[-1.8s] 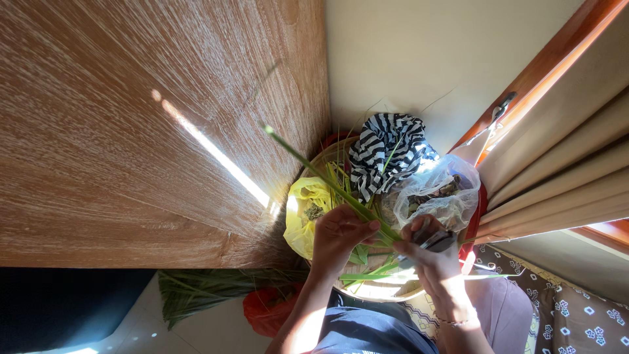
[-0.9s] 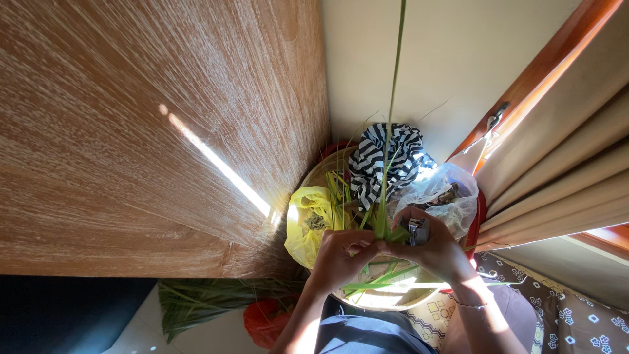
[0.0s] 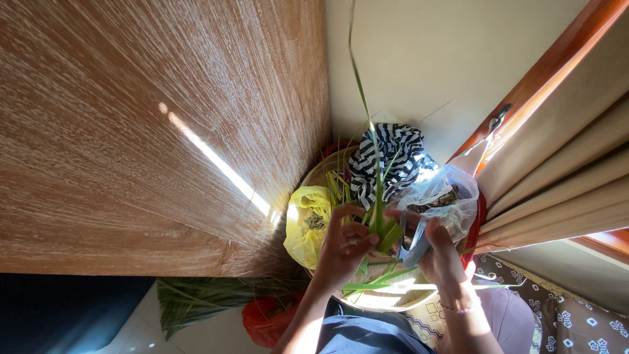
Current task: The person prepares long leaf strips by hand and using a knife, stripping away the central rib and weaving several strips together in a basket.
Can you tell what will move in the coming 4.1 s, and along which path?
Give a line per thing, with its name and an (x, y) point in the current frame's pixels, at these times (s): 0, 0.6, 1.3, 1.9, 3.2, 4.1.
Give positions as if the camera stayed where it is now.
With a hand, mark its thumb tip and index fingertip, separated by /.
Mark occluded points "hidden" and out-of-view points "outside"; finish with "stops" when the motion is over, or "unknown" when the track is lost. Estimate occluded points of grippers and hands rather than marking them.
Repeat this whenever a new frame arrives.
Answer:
grey metal stapler: (415, 243) (414, 241) (404, 242) (390, 251) (416, 244) (396, 279)
long green leaf strip: (381, 224) (389, 222) (372, 225) (371, 222) (386, 230) (369, 254)
left hand: (370, 238)/(357, 211) (380, 237)/(376, 234) (374, 243)/(371, 241) (376, 233)/(376, 227) (387, 246)/(387, 239) (372, 261)/(367, 256)
right hand: (432, 225)/(392, 216) (398, 228)/(402, 216) (375, 247)/(384, 236) (373, 251)/(369, 236) (389, 250)/(403, 237) (381, 284)/(390, 276)

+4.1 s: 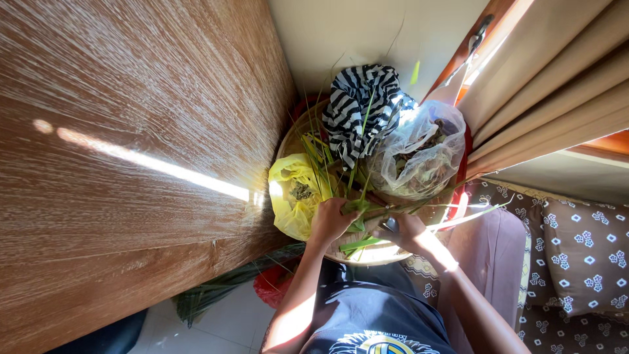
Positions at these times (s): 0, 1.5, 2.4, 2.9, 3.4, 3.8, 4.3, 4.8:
grey metal stapler: (390, 225) (450, 217) (497, 256) (496, 260) (501, 262) (473, 245) (458, 227) (439, 212)
long green leaf strip: hidden (375, 150) (466, 177) (463, 184) (447, 195) (423, 187) (422, 195) (409, 186)
left hand: (362, 215)/(357, 211) (416, 199)/(418, 177) (446, 224)/(454, 208) (443, 244)/(446, 231) (436, 241)/(447, 225) (435, 206)/(433, 201) (420, 205)/(423, 202) (401, 203)/(404, 201)
right hand: (377, 234)/(385, 222) (416, 215)/(435, 207) (469, 244)/(478, 241) (464, 251)/(478, 250) (467, 255)/(481, 255) (460, 232)/(469, 214) (432, 222)/(446, 209) (440, 215)/(437, 197)

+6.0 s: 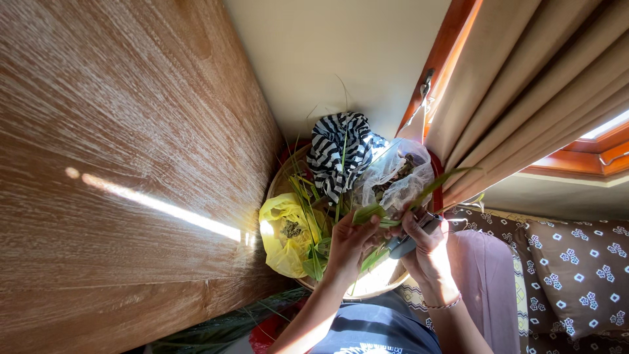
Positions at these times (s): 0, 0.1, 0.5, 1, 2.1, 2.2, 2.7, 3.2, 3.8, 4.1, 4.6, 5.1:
grey metal stapler: (411, 239) (414, 237) (409, 230) (389, 239) (402, 228) (392, 229) (360, 234) (356, 235) stops
dark-bladed knife: hidden hidden hidden hidden hidden hidden hidden hidden (390, 253) (402, 242) (410, 253) (364, 261)
long green leaf strip: (375, 214) (376, 214) (380, 216) (375, 217) (370, 214) (366, 209) (340, 207) (327, 214) (337, 207) (381, 223) (399, 236) (320, 211)
left hand: (374, 220)/(379, 211) (369, 221)/(375, 210) (378, 224)/(378, 221) (376, 222)/(373, 217) (374, 228)/(373, 222) (367, 220)/(367, 216) (346, 218)/(342, 216) (329, 221)/(328, 218) (336, 217)/(334, 213) (379, 234)/(376, 226) (389, 245)/(386, 249) (322, 215)/(317, 208)
right hand: (408, 218)/(405, 210) (400, 223)/(396, 219) (382, 231)/(395, 217) (373, 238)/(374, 228) (377, 232)/(395, 216) (382, 229)/(387, 218) (354, 230)/(352, 223) (337, 233)/(345, 219) (388, 243)/(381, 237) (415, 243)/(398, 227) (408, 251)/(409, 236) (366, 266)/(363, 284)

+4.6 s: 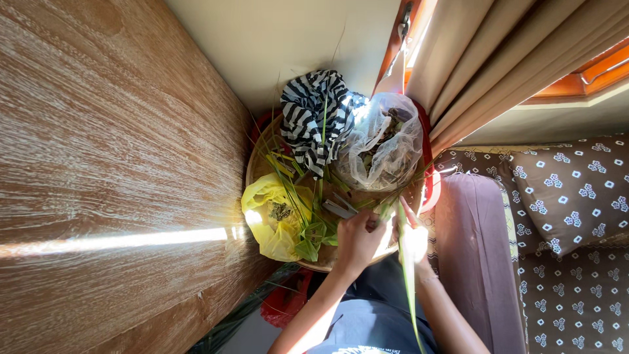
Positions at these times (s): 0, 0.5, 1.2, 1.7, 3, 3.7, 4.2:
dark-bladed knife: (402, 218) (357, 236) (389, 213) (389, 215) hidden (338, 98) (341, 165)
black-and-white striped bag: (318, 116) (318, 116) (318, 116) (318, 116) (322, 112) (304, 112) (311, 112)
long green leaf strip: (387, 210) (301, 200) (351, 204) (361, 199) (296, 99) (296, 118) (296, 132)
long green leaf strip: hidden hidden (368, 197) (371, 198) (302, 92) hidden hidden
left hand: (378, 220)/(376, 224) (303, 202)/(296, 195) (361, 222)/(356, 223) (368, 212)/(363, 216) (298, 102)/(301, 107) (299, 134)/(295, 124) (310, 190)/(311, 193)
right hand: (399, 217)/(400, 201) (359, 240)/(359, 258) (369, 219)/(368, 221) (392, 224)/(385, 210) (323, 106)/(324, 108) (332, 113)/(325, 115) (328, 180)/(326, 184)

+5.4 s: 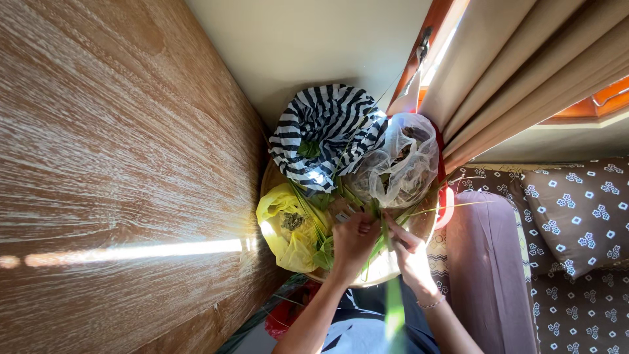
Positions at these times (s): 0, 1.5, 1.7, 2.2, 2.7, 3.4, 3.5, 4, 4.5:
dark-bladed knife: (386, 232) (335, 178) (335, 169) (382, 206) (421, 210) (382, 195) (379, 178) (339, 207) (393, 192)
long green leaf strip: hidden (324, 204) (317, 203) (366, 199) (391, 218) (329, 170) (320, 144) (324, 127) (324, 127)
long green leaf strip: hidden hidden hidden hidden hidden hidden hidden (325, 218) (355, 185)
left hand: (376, 220)/(376, 220) (316, 193)/(313, 193) (323, 195)/(298, 185) (366, 202)/(360, 201) (397, 220)/(395, 225) (324, 166)/(324, 170) (317, 146)/(316, 143) (324, 217)/(322, 221) (353, 197)/(350, 189)
right hand: (387, 238)/(384, 217) (327, 184)/(334, 188) (323, 178)/(326, 182) (390, 209)/(379, 194) (423, 212)/(418, 207) (391, 191)/(365, 208) (377, 179)/(360, 194) (337, 219)/(338, 214) (402, 192)/(385, 196)

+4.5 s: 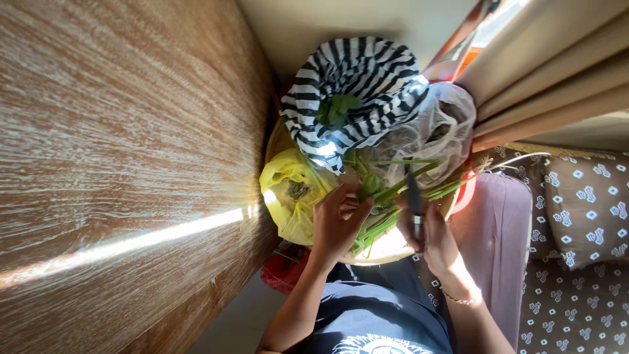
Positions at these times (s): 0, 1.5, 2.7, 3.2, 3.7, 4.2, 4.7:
dark-bladed knife: (415, 202) (443, 213) (383, 197) (401, 238) (403, 215) (424, 218) (369, 211)
long green leaf strip: (374, 187) (393, 213) (321, 208) hidden hidden hidden hidden
long green leaf strip: hidden hidden (342, 219) (376, 216) (395, 211) (350, 216) (299, 213)
left hand: (369, 201)/(366, 191) (398, 223)/(395, 225) (349, 230)/(329, 214) (375, 227)/(373, 223) (399, 224)/(395, 224) (359, 227)/(358, 227) (305, 215)/(287, 211)
right hand: (425, 204)/(404, 203) (442, 212)/(440, 200) (365, 207)/(363, 205) (406, 232)/(394, 203) (413, 238)/(404, 223) (429, 227)/(425, 209) (363, 220)/(356, 232)

